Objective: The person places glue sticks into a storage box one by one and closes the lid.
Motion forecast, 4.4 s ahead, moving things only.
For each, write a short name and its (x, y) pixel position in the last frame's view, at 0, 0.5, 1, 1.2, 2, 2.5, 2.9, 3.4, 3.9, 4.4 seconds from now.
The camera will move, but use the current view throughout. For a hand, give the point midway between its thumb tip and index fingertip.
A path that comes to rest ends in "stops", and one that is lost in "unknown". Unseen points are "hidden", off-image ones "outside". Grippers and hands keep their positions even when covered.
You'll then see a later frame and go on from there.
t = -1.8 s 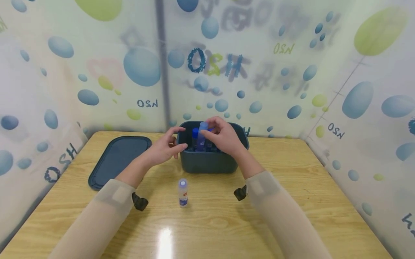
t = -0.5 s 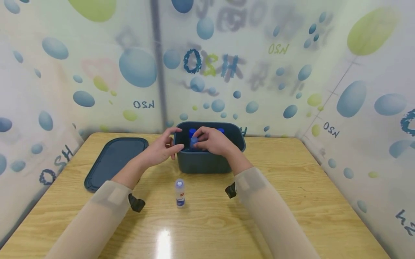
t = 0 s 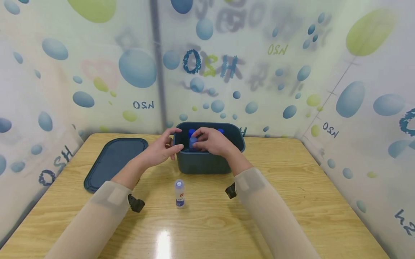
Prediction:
white glue stick with clear cap: (180, 194) (180, 194) (180, 194) (180, 194) (180, 194) (180, 194) (180, 194) (180, 194) (182, 193) (194, 178)
right hand: (189, 142) (189, 140) (191, 137) (192, 135) (186, 144) (180, 174) (177, 183) (175, 186) (177, 187) (191, 172)

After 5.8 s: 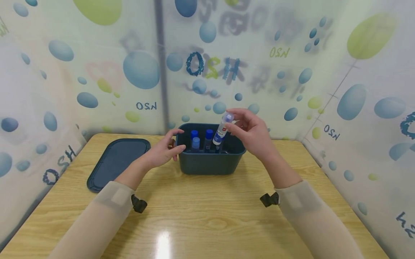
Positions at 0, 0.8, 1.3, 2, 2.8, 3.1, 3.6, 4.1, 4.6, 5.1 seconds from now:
white glue stick with clear cap: (222, 129) (216, 140) (211, 142) (211, 146) stops
right hand: (223, 119) (214, 133) (208, 136) (207, 144) (206, 144) (206, 144) (211, 131) (234, 134) (239, 142) (238, 142)

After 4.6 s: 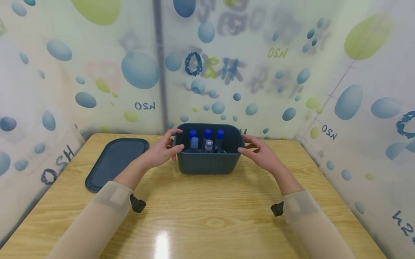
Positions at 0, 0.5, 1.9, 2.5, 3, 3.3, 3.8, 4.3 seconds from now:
dark blue storage box lid: (117, 164) (117, 164) (117, 164) (117, 164) (120, 165) (118, 165) (118, 162) (125, 153)
left hand: (179, 138) (179, 138) (119, 152) (92, 168) (90, 170) (87, 168) (88, 164) (96, 150)

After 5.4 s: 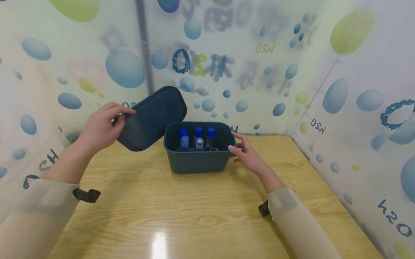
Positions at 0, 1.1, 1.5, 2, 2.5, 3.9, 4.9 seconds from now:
dark blue storage box lid: (150, 119) (194, 116) (200, 120) (200, 128) (199, 134) stops
left hand: (125, 114) (174, 117) (182, 124) (182, 135) (176, 150) (172, 135) (171, 135)
right hand: (227, 139) (224, 112) (223, 119) (225, 134) (224, 147) (221, 136) (221, 137)

